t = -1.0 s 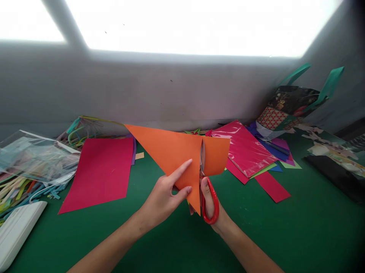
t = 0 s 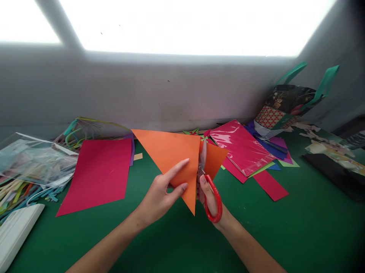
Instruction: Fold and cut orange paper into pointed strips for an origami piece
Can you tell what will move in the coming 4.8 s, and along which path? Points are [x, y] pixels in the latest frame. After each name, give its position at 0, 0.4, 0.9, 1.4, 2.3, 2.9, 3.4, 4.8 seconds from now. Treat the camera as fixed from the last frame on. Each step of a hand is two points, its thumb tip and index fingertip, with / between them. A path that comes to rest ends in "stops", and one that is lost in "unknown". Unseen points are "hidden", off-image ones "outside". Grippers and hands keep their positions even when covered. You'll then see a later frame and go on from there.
large orange paper sheet: [174, 155] [163, 147] [156, 161] [172, 173] [174, 194] [166, 192] [163, 191] [162, 202]
scissors with red and yellow handles: [203, 175] [197, 179] [218, 169] [216, 171] [218, 157] [200, 198] [191, 196] [183, 188]
left hand: [187, 183]/[187, 160] [176, 172]/[174, 150] [164, 177]/[162, 159] [184, 199]/[180, 173] [177, 174]/[172, 180] [169, 165]/[165, 172] [164, 158]/[161, 166] [166, 160]/[159, 171]
right hand: [202, 176]/[185, 177] [192, 184]/[186, 200] [194, 181]/[206, 172] [197, 177]/[201, 174] [205, 166]/[208, 166] [198, 200]/[194, 215] [190, 197]/[191, 213] [182, 189]/[182, 210]

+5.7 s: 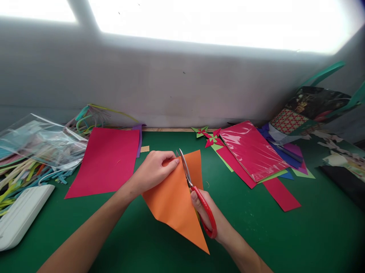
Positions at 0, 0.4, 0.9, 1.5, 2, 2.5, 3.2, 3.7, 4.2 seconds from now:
large orange paper sheet: [173, 202] [173, 203] [173, 202] [175, 184] [172, 171] [180, 169] [185, 180] [188, 176] [233, 154]
rectangular orange paper strip: hidden hidden hidden [193, 208] [193, 208] [193, 208] [193, 208] [193, 208] [172, 173]
scissors with red and yellow handles: [192, 188] [192, 188] [192, 188] [204, 176] [206, 164] [218, 181] stops
left hand: [178, 159]/[170, 169] [178, 159]/[171, 169] [178, 159]/[171, 170] [174, 156]/[168, 166] [168, 150]/[162, 160] [166, 151]/[167, 157] [171, 158]/[168, 166] [168, 154]/[171, 160] [177, 200]/[183, 182]
right hand: [190, 191]/[189, 203] [190, 191]/[188, 205] [189, 190]/[189, 204] [195, 180]/[203, 189] [209, 167]/[209, 164] [215, 167]/[212, 167] [225, 167]/[220, 165] [215, 170]/[211, 172] [250, 157]/[251, 164]

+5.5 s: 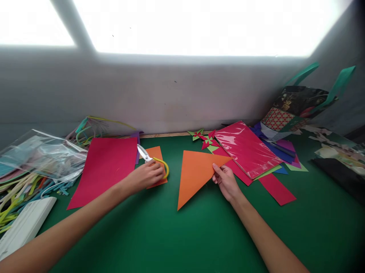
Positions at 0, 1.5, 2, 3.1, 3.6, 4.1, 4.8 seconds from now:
large orange paper sheet: [197, 171] [183, 179] [189, 189] [193, 201] [195, 203] [194, 192] [195, 185]
scissors with red and yellow handles: [152, 161] [131, 169] stops
left hand: [158, 173]/[164, 175] [177, 181]/[177, 177] [169, 180]/[166, 162] [174, 230]/[187, 202] [176, 220]/[187, 222] [163, 192]/[173, 190] [165, 187]/[158, 165]
right hand: [214, 164]/[213, 167] [219, 169]/[206, 179] [209, 181]/[207, 178] [203, 185]/[199, 168] [206, 178]/[202, 169] [210, 175]/[206, 165] [211, 169]/[211, 166]

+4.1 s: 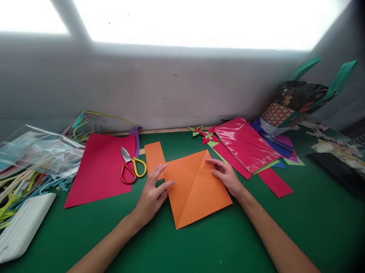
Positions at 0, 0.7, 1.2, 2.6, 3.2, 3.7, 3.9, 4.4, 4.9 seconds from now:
large orange paper sheet: [195, 187] [196, 180] [194, 181] [197, 185] [195, 199] [197, 202] [203, 190] [193, 186] [189, 183]
left hand: [164, 187]/[175, 184] [166, 182]/[158, 160] [167, 187]/[172, 189] [186, 172]/[194, 161] [192, 179]/[194, 177] [194, 181]/[196, 173] [191, 185]/[191, 176] [161, 185]/[172, 191] [161, 167]/[165, 164]
right hand: [211, 169]/[206, 160] [212, 164]/[211, 160] [212, 165]/[209, 159] [206, 172]/[204, 159] [201, 176]/[199, 178] [199, 179]/[201, 185] [205, 171]/[210, 179] [215, 163]/[218, 164] [213, 166]/[219, 166]

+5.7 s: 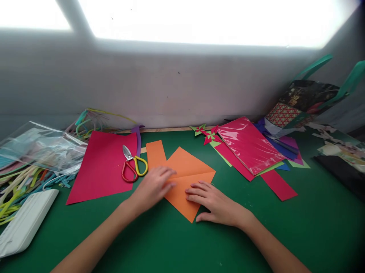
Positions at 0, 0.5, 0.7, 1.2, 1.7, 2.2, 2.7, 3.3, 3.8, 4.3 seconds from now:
left hand: [173, 182]/[176, 175] [186, 207]/[188, 189] [193, 221]/[193, 188] [182, 209]/[188, 187] [180, 198]/[185, 181] [178, 208]/[187, 193] [182, 216]/[188, 200] stops
right hand: [195, 225]/[184, 201] [202, 224]/[189, 191] [200, 216]/[189, 192] [199, 192]/[193, 193] [193, 216]/[184, 198] [189, 228]/[186, 196] stops

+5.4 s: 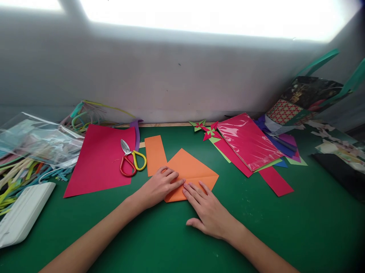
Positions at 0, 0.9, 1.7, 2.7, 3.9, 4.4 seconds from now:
right hand: [186, 222]/[182, 190] [189, 232]/[185, 202] [182, 221]/[186, 200] [191, 220]/[196, 200] [197, 179]/[186, 182] [195, 182]/[185, 183]

